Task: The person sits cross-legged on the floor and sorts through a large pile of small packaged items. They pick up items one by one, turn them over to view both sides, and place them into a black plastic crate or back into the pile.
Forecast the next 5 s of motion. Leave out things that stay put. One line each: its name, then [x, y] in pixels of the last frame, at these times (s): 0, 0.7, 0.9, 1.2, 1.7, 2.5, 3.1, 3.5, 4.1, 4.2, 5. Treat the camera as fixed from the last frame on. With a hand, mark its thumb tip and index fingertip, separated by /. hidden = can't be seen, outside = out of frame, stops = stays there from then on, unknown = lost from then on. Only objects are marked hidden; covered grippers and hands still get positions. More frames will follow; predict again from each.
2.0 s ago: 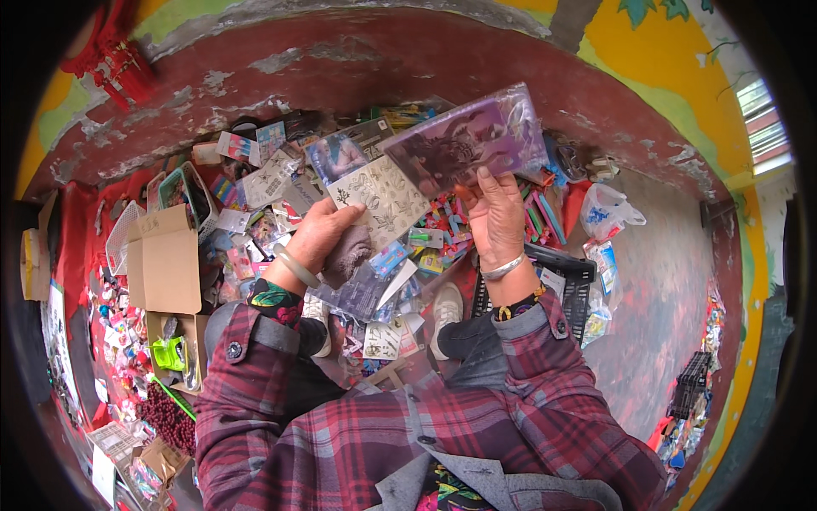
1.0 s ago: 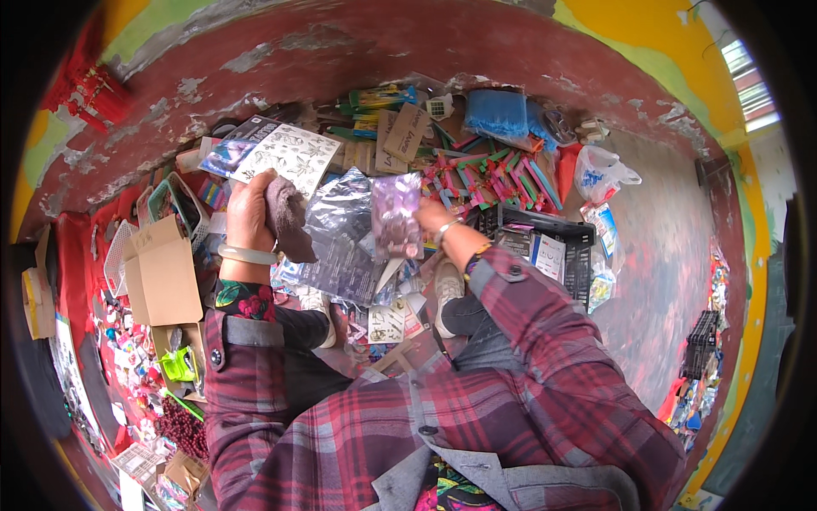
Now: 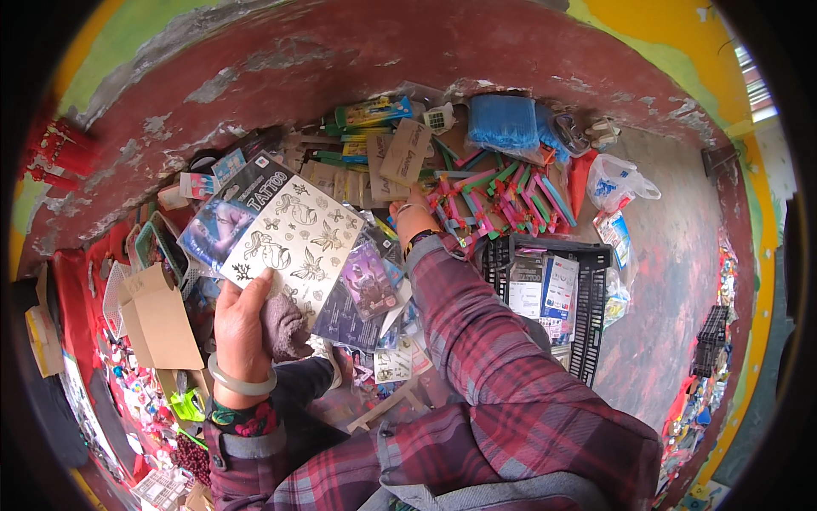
white mermaid tattoo sheet pack: [272, 230] [276, 224] [243, 227] [243, 231] [245, 234] [255, 232] [250, 242] [249, 238] [253, 235] stops
mauve cloth: [286, 326] [296, 324] [274, 319] [274, 323] [271, 334] stops
brown cardboard cards: [400, 157] [369, 162] [347, 161] [424, 98] [456, 73] [421, 114] stops
green and yellow flat packs: hidden hidden hidden hidden hidden hidden [431, 178] [421, 135] [413, 141] stops
left hand: [264, 272]/[265, 247] [260, 272]/[261, 252] [234, 268]/[234, 249] [234, 273]/[236, 252] [233, 283]/[236, 260] [242, 275]/[245, 257] stops
right hand: [414, 177]/[405, 188] [360, 181]/[359, 180] [343, 193]/[339, 188] [415, 112]/[413, 108] [450, 79]/[441, 81] [409, 202]/[423, 178] [440, 165]/[455, 153] [465, 124]/[461, 122] [405, 210]/[398, 207] [405, 220]/[399, 216] [411, 241]/[409, 234]

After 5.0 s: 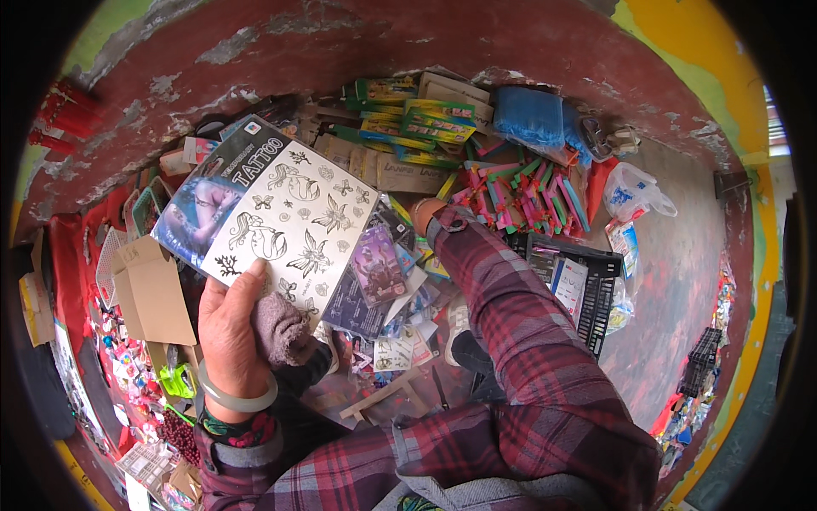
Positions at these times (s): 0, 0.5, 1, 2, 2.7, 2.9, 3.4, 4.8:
white mermaid tattoo sheet pack: [268, 211] [244, 218] [243, 215] [248, 216] [253, 205] [246, 204] [238, 197] [247, 190]
mauve cloth: [283, 330] [266, 328] [268, 319] [267, 324] [272, 312] [267, 305] [267, 290] [267, 280]
slim blue and yellow pack: hidden [446, 197] [436, 181] [418, 169] hidden hidden hidden hidden
slim yellow, green and blue pack: [401, 211] [401, 211] [401, 211] [401, 211] [359, 244] [352, 254] [324, 295] [458, 75]
stack of dark tattoo packets: [360, 287] [360, 287] [360, 287] [360, 287] [345, 291] [339, 304] [326, 334] [332, 316]
left hand: [252, 265]/[252, 235] [229, 266]/[237, 241] [229, 258]/[236, 236] [232, 265]/[238, 242] [234, 247]/[238, 235] [230, 245]/[232, 225] [227, 229]/[233, 221] [236, 220]/[243, 212]
right hand: [425, 227]/[423, 220] [439, 236]/[434, 230] [466, 184]/[468, 169] [395, 223]/[406, 220] [380, 260]/[380, 249] [369, 272]/[375, 260] [341, 302]/[346, 291] [478, 122]/[484, 120]

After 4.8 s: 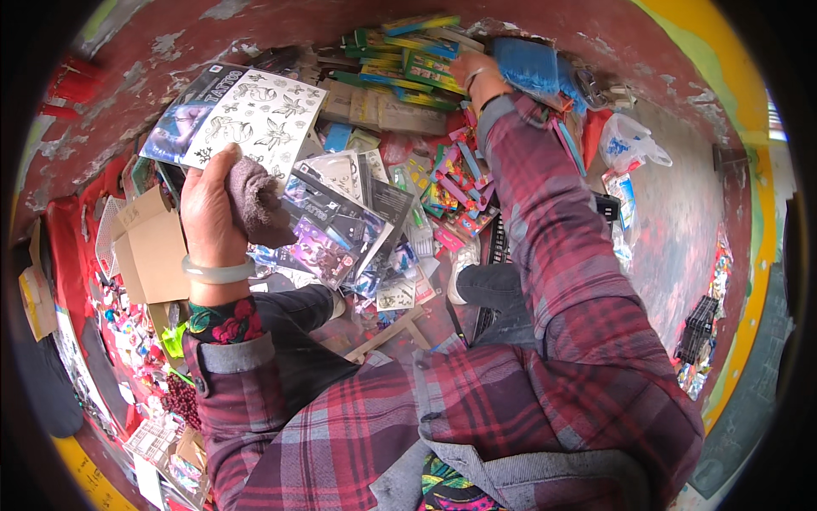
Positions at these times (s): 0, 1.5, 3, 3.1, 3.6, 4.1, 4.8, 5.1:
white mermaid tattoo sheet pack: [237, 120] [207, 153] [214, 151] [214, 151] [216, 154] [256, 149] [139, 168] [157, 154]
mauve cloth: [259, 202] [243, 225] [245, 224] [245, 224] [251, 224] [296, 228] [187, 228] [196, 224]
slim yellow, green and blue pack: [421, 24] [383, 36] stops
clear packet with green tool: [417, 220] [357, 151] [382, 230] [379, 231] [366, 224] [352, 221] [220, 212] hidden
left hand: [229, 147]/[234, 142] [210, 171]/[216, 169] [213, 169]/[219, 168] [213, 168]/[219, 169] [218, 170]/[224, 160] [268, 177]/[272, 158] [136, 193]/[141, 186] [147, 183]/[155, 179]
right hand: [445, 66]/[451, 65] [387, 175]/[380, 166] [382, 162]/[379, 154] [382, 161]/[381, 154] [386, 170]/[380, 161] [383, 198]/[386, 200] [256, 211]/[254, 191] [345, 191]/[344, 182]

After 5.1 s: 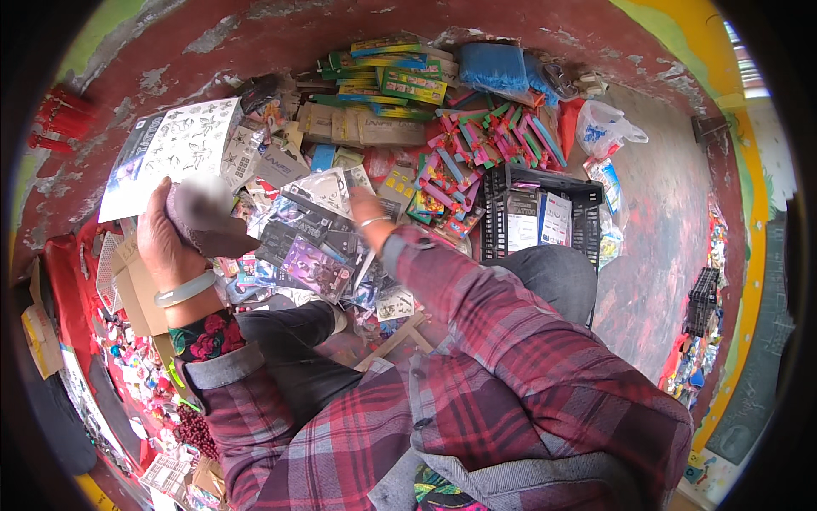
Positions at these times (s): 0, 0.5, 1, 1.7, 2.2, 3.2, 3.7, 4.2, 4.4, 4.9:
white mermaid tattoo sheet pack: [172, 153] [195, 150] [206, 144] [213, 140] [226, 137] [231, 149] [229, 150] [251, 141] stops
mauve cloth: [208, 220] [226, 219] [234, 214] [237, 215] [248, 213] [251, 229] [245, 228] [262, 220] [266, 219] [261, 227]
bunch of pink and green framed boards: [453, 166] [446, 161] [453, 148] [489, 108] [495, 105] [489, 112] [503, 107] [503, 118] stops
bunch of green, yellow and blue packs: [423, 206] [423, 206] [423, 206] [423, 206] [423, 206] [423, 206] [423, 206] [423, 206] [423, 206] [434, 173]
left hand: [163, 179]/[170, 177] [182, 174]/[190, 172] [193, 168]/[199, 169] [201, 165]/[207, 166] [215, 164]/[220, 162] [217, 180]/[220, 172] [214, 182]/[217, 180] [231, 167]/[234, 166] [233, 163]/[238, 161] [230, 175]/[234, 167]
right hand: [349, 198]/[348, 189] [455, 191]/[449, 200] [458, 178]/[451, 187] [515, 118]/[508, 117] [531, 111]/[521, 109] [499, 133]/[514, 138] [527, 106]/[541, 112] [510, 138]/[525, 136] [508, 140]/[514, 148] [424, 196]/[422, 201]

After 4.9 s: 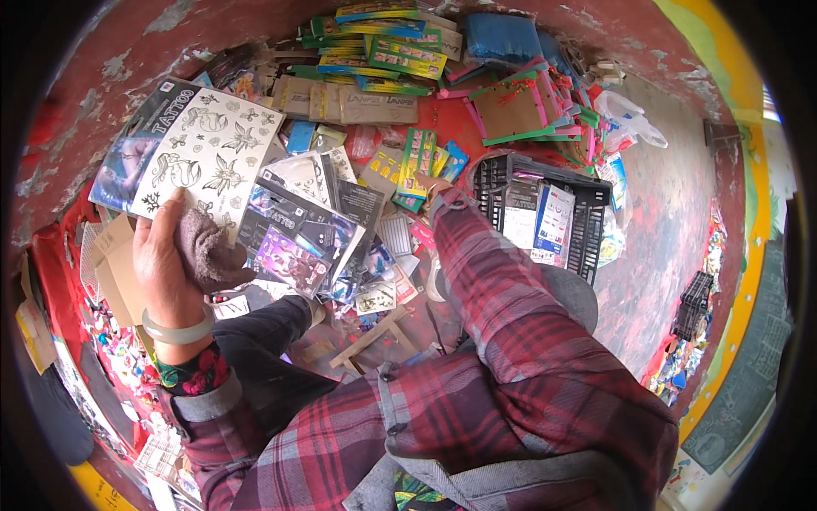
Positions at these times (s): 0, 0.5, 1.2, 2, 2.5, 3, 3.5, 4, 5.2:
white mermaid tattoo sheet pack: [189, 151] [196, 142] [177, 154] [184, 156] [193, 150] [180, 150] [180, 149] [179, 152] [294, 180]
mauve cloth: [211, 252] [216, 242] [210, 252] [213, 258] [216, 252] [215, 247] [215, 244] [217, 242] [286, 262]
bunch of green, yellow and blue packs: [424, 167] [426, 163] [421, 63] [390, 4] stops
yellow and grey Lanfei razor blade card: [383, 169] [383, 169] [383, 169] [383, 169] [393, 170] [412, 142] [390, 147] [405, 147] [344, 145]
left hand: [168, 196]/[177, 180] [178, 186]/[184, 176] [172, 195]/[177, 175] [174, 198]/[175, 175] [182, 192]/[183, 163] [175, 190]/[181, 166] [177, 186]/[184, 171] [180, 186]/[188, 167] [296, 197]/[308, 180]
right hand: [415, 176]/[413, 181] [416, 177]/[420, 171] [437, 80]/[430, 71] [399, 177]/[398, 181] [405, 174]/[406, 178] [438, 136]/[440, 133] [422, 136]/[414, 136] [425, 134]/[400, 144] [428, 82]/[415, 71]

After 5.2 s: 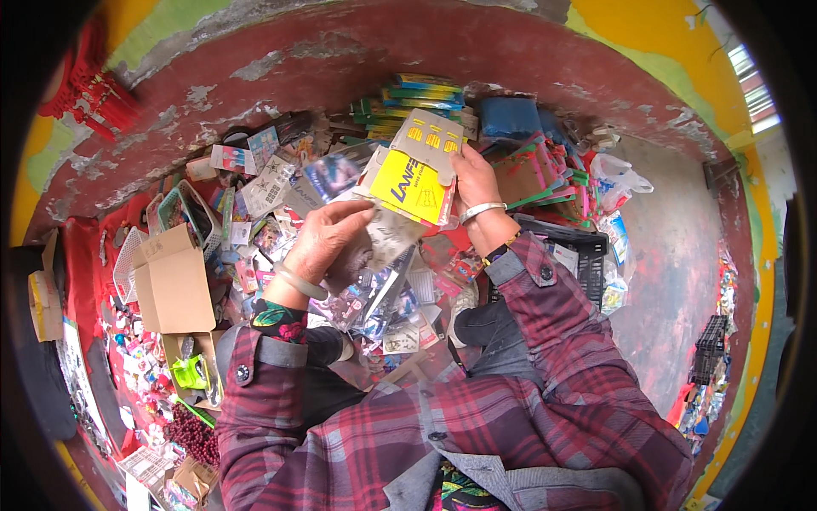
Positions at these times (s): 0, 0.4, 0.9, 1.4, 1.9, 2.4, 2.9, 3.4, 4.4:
white mermaid tattoo sheet pack: [364, 204] [374, 202] [374, 228] [368, 241] [357, 258] [344, 190] [358, 202] [358, 203] [369, 279]
mauve cloth: [350, 262] [359, 255] [353, 257] [339, 270] [310, 273] hidden hidden hidden hidden
yellow and grey Lanfei razor blade card: [412, 169] [402, 168] [370, 200] [375, 194] [370, 200] [367, 242] [325, 278] [346, 242] [375, 190]
left hand: [366, 214]/[371, 208] [378, 213]/[382, 204] [364, 199]/[367, 199] [363, 217]/[367, 214] [339, 228]/[346, 229] [367, 222]/[347, 223] [370, 244]/[364, 238] [360, 242]/[359, 239] [327, 244]/[325, 225]
right hand: [451, 151]/[442, 144] [427, 163]/[412, 158] [396, 182]/[412, 147] [425, 165]/[419, 157] [435, 184]/[422, 173] [431, 223]/[418, 214] [407, 260]/[390, 247] [421, 218]/[406, 210] [456, 152]/[459, 146]

